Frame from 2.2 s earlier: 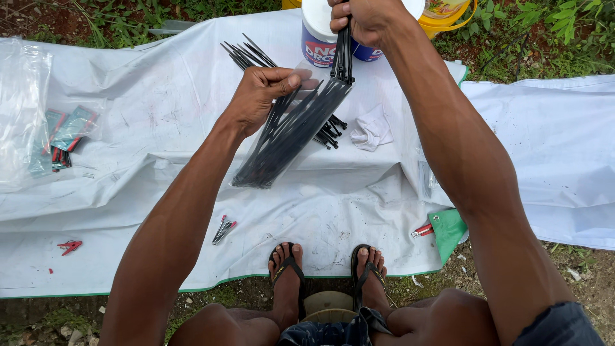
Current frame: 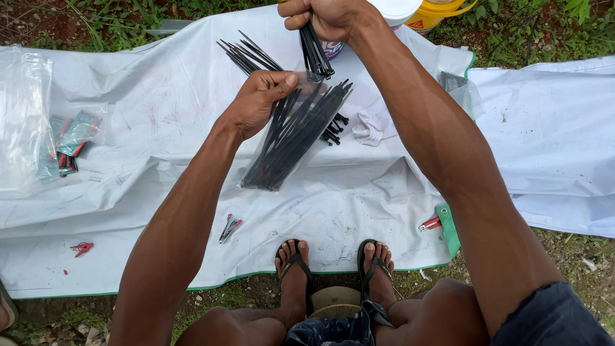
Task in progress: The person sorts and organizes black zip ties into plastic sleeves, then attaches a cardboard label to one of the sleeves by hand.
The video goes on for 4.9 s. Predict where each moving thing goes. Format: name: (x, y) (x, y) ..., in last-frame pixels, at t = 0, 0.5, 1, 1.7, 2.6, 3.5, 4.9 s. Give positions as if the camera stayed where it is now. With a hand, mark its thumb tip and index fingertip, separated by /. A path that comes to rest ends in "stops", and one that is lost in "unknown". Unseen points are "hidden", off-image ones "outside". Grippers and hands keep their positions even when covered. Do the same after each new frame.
clear plastic sleeve of black zip ties: (291, 135) (291, 135) (294, 133) (294, 130) (282, 124) (281, 126) (279, 118)
bunch of black zip ties: (311, 43) (318, 44) (324, 44) hidden (307, 26) (296, 42) hidden
left hand: (298, 77)/(320, 83) (301, 78)/(316, 87) (300, 80)/(302, 74) (298, 73)/(302, 70) (271, 54)/(285, 58) (274, 57)/(290, 60) (261, 50)/(281, 57)

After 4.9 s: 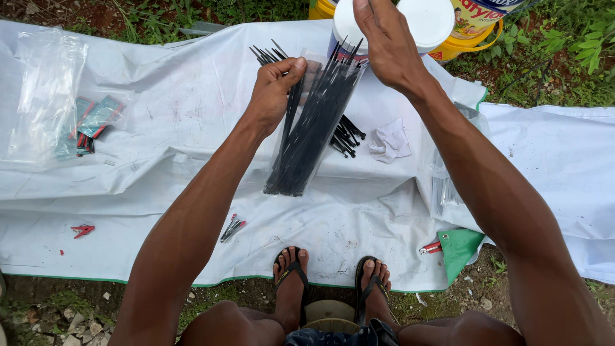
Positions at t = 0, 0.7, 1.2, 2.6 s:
clear plastic sleeve of black zip ties: (310, 125) (307, 111) (277, 61) (298, 34)
left hand: (304, 61)/(320, 69) (290, 42)/(312, 51) unknown
right hand: (353, 12)/(340, 22) (352, 53)/(344, 17) (286, 76)/(289, 50) (295, 60)/(301, 33)

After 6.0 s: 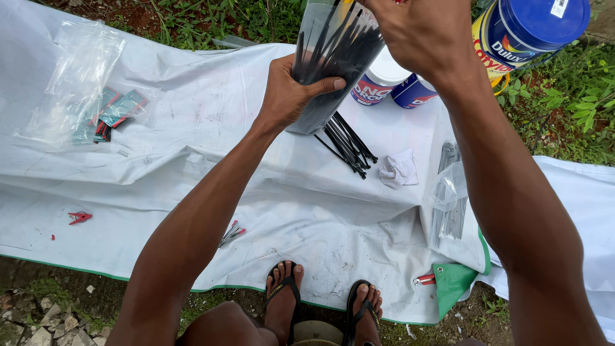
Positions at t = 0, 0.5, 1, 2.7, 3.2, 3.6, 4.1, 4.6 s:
clear plastic sleeve of black zip ties: (333, 58) (326, 59) (345, 65) (340, 62) (338, 57) (338, 58) (284, 55) (284, 62)
bunch of black zip ties: (338, 133) (338, 133) (338, 133) (338, 133) (338, 133) (338, 133) (326, 118) (327, 118)
left hand: (345, 81)/(331, 73) (341, 73)/(331, 65) (324, 106)/(313, 92) (343, 80)/(337, 61) (347, 89)/(339, 65) (342, 95)/(327, 81) (304, 58)/(288, 48) (302, 59)/(285, 54)

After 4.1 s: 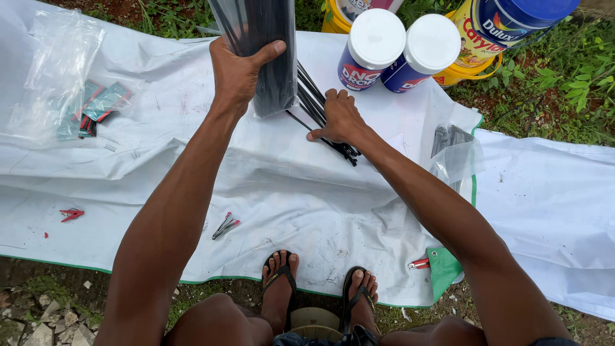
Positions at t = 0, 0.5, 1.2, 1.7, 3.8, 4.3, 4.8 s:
clear plastic sleeve of black zip ties: (263, 40) (263, 48) (265, 48) (270, 40) (347, 60) (337, 60) (326, 49)
bunch of black zip ties: (313, 106) (316, 105) (319, 106) (331, 96) hidden hidden hidden
left hand: (284, 43)/(268, 33) (282, 44)/(264, 39) (282, 44)/(264, 36) (291, 52)/(275, 40) (350, 100)/(341, 74) (349, 90)/(339, 65) (338, 82)/(325, 64)
right hand: (307, 137)/(329, 97) (323, 121)/(324, 114) (323, 121)/(331, 118) (336, 110)/(339, 107) unknown

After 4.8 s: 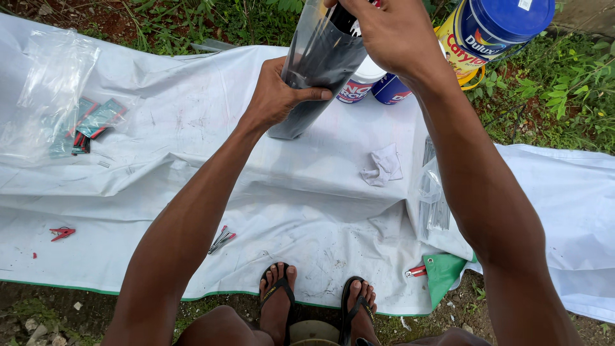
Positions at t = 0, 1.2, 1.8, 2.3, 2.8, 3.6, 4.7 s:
clear plastic sleeve of black zip ties: (320, 65) (311, 65) (314, 64) (332, 61) (349, 63) (345, 69) (356, 69)
left hand: (332, 96)/(319, 79) (324, 87)/(313, 72) (324, 80)/(313, 68) (341, 88)/(334, 59) (337, 110)/(329, 82) (344, 113)/(335, 85) (342, 101)/(337, 75)

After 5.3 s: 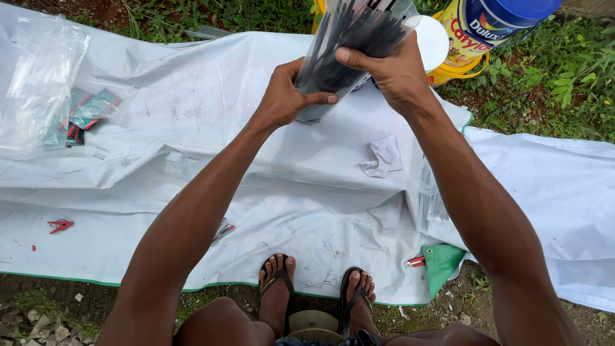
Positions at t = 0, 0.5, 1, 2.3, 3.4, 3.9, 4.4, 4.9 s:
clear plastic sleeve of black zip ties: (350, 53) (336, 50) (326, 60) (339, 62) (343, 52) (340, 60) (343, 63) (345, 67)
left hand: (339, 97)/(331, 72) (327, 108)/(322, 77) (325, 115)/(320, 97) (341, 94)/(330, 86) (332, 89)/(327, 60) (348, 54)/outside (364, 54)/outside (361, 50)/outside
right hand: (340, 49)/(348, 19) (323, 40)/(337, 16) (323, 73)/(330, 49) (361, 13)/outside unknown

